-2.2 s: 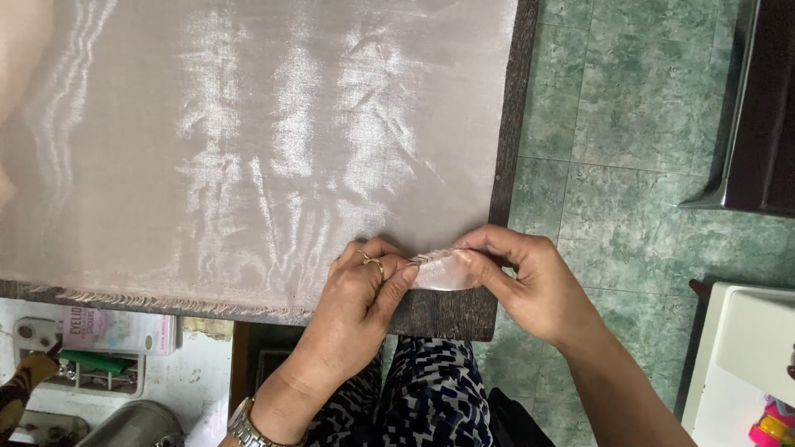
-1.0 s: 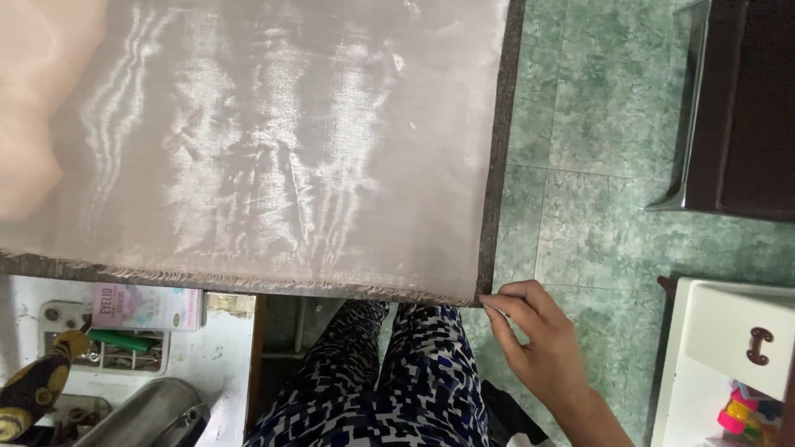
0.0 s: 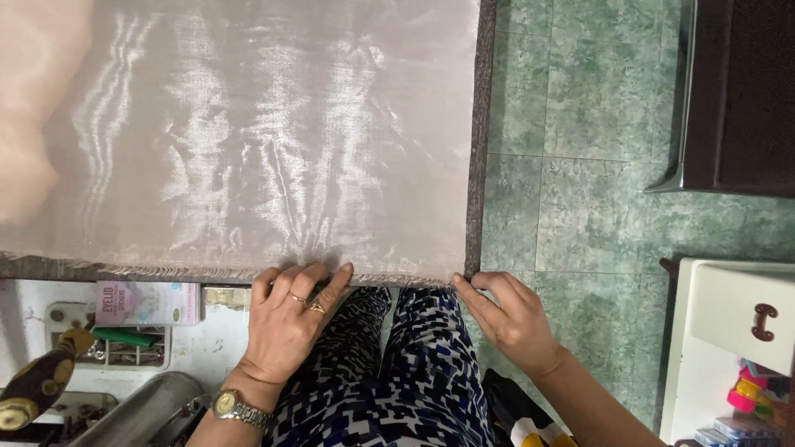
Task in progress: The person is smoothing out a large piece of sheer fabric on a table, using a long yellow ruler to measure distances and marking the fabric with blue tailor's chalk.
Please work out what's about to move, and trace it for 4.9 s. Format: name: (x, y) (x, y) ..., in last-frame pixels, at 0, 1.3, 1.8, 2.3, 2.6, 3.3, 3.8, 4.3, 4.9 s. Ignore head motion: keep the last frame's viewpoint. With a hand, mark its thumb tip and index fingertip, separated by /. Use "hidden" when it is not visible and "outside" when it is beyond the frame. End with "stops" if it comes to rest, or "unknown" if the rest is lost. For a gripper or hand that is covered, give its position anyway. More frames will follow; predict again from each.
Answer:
sheer peach fabric: (236, 137) (239, 149) (239, 146) (212, 141) (210, 144) (217, 144) (218, 145) (210, 164) (208, 160)
left hand: (337, 288)/(349, 266) (341, 289)/(350, 283) (342, 289)/(350, 284) (333, 288)/(352, 278) (337, 287)/(352, 277) (229, 337)/(233, 319) (255, 293)/(264, 283) (260, 287)/(253, 292) (263, 287)/(249, 298)
right hand: (463, 290)/(456, 274) (471, 291)/(459, 285) (472, 290)/(460, 283) (411, 305)/(413, 290) (358, 295)/(352, 282) (354, 293)/(355, 285) (351, 295)/(354, 292) (357, 290)/(353, 291) (356, 291)/(347, 288)

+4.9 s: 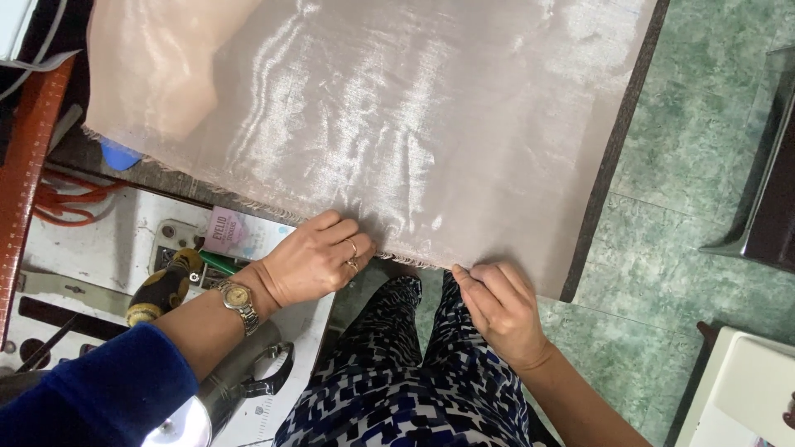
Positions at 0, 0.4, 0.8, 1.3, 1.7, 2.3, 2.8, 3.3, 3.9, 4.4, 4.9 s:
sheer peach fabric: (360, 118) (364, 117) (369, 116) (389, 106) (395, 105) (399, 110) (394, 102) (399, 15) outside (402, 76) (399, 74)
left hand: (376, 249)/(359, 256) (371, 247)/(358, 258) (373, 252)/(355, 259) (298, 224)/(289, 234) (289, 228)/(271, 245) (290, 235)/(284, 245) (291, 234)/(282, 247) (289, 242)/(291, 246) (302, 242)/(292, 248) (292, 247)/(291, 248) (298, 235)/(283, 246)
right hand: (463, 274)/(454, 269) (452, 280)/(455, 270) (387, 262)/(381, 257) (390, 258)/(382, 255) (380, 260)/(384, 256) (381, 256)/(385, 256) (379, 257)/(382, 256) (377, 264)/(384, 255) (388, 256)/(391, 257) (346, 265)/(336, 251) (317, 248)/(313, 246)

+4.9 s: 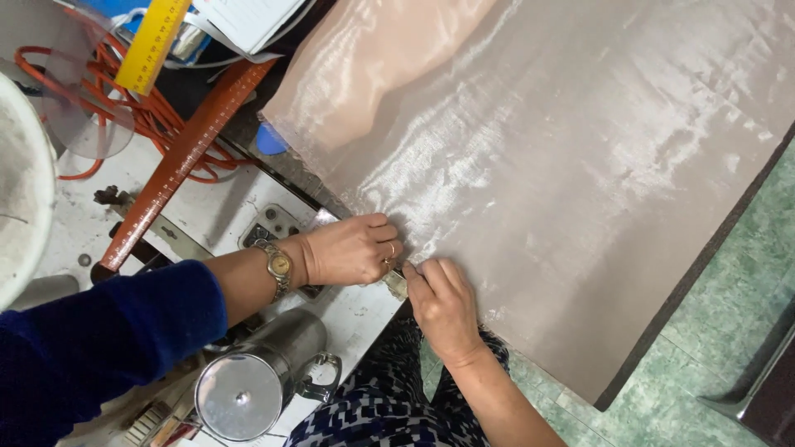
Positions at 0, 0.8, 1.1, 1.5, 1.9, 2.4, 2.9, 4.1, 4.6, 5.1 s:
sheer peach fabric: (540, 161) (555, 131) (546, 130) (546, 150) (541, 151) (540, 156) (538, 160) (532, 154) (602, 47) (586, 68)
left hand: (399, 256)/(383, 260) (278, 122)/(281, 118) (277, 141)/(266, 112) (298, 117)/(277, 118) (280, 139)/(285, 139) (286, 153)/(281, 129) (336, 214)/(334, 210) (337, 209)/(319, 218) (319, 222)/(328, 216) (303, 180)/(307, 165)
right hand: (409, 272)/(407, 270) (408, 271)/(413, 275) (409, 270)/(410, 265) (408, 266)/(413, 272) (411, 265)/(414, 268) (413, 266)/(412, 265) (414, 266)/(412, 263) (413, 264)/(413, 266) (410, 257)/(425, 277) (408, 266)/(419, 274)

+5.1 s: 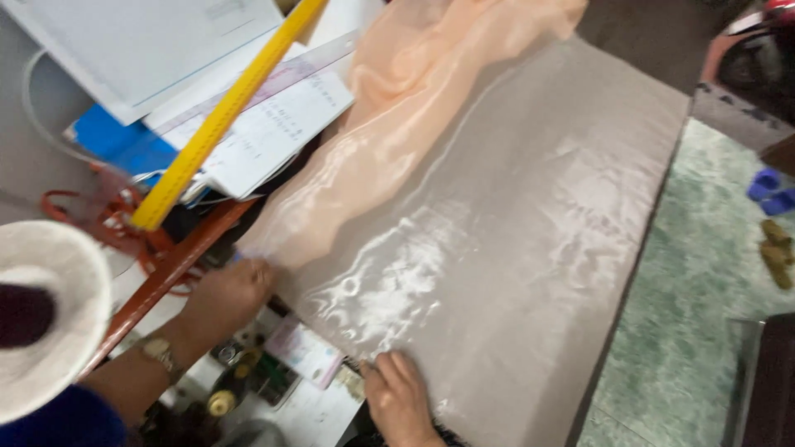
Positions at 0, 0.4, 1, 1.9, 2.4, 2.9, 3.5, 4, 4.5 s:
sheer peach fabric: (472, 211) (482, 234) (480, 229) (477, 230) (474, 215) stops
blue tailor's chalk: (238, 256) (238, 256) hidden hidden (253, 276) (248, 279) (266, 314) (380, 270) (533, 321)
long yellow ruler: (234, 106) (234, 106) (234, 106) (234, 106) (234, 106) (234, 106) (234, 106) (234, 106) (245, 90)
left hand: (266, 292)/(272, 278) (241, 284)/(238, 253) (254, 275)/(246, 243) (260, 283)/(237, 241) (259, 292)/(238, 251) (246, 299)/(227, 259) (290, 334)/(276, 287) (227, 200)/(226, 162) (179, 199)/(157, 166)
right hand: (359, 367)/(369, 374) (358, 379)/(365, 376) (362, 371)/(368, 379) (358, 369)/(367, 372) (363, 373)/(364, 365) (358, 375)/(358, 361) (292, 318)/(287, 305) (399, 277)/(390, 273) (507, 319)/(492, 314)

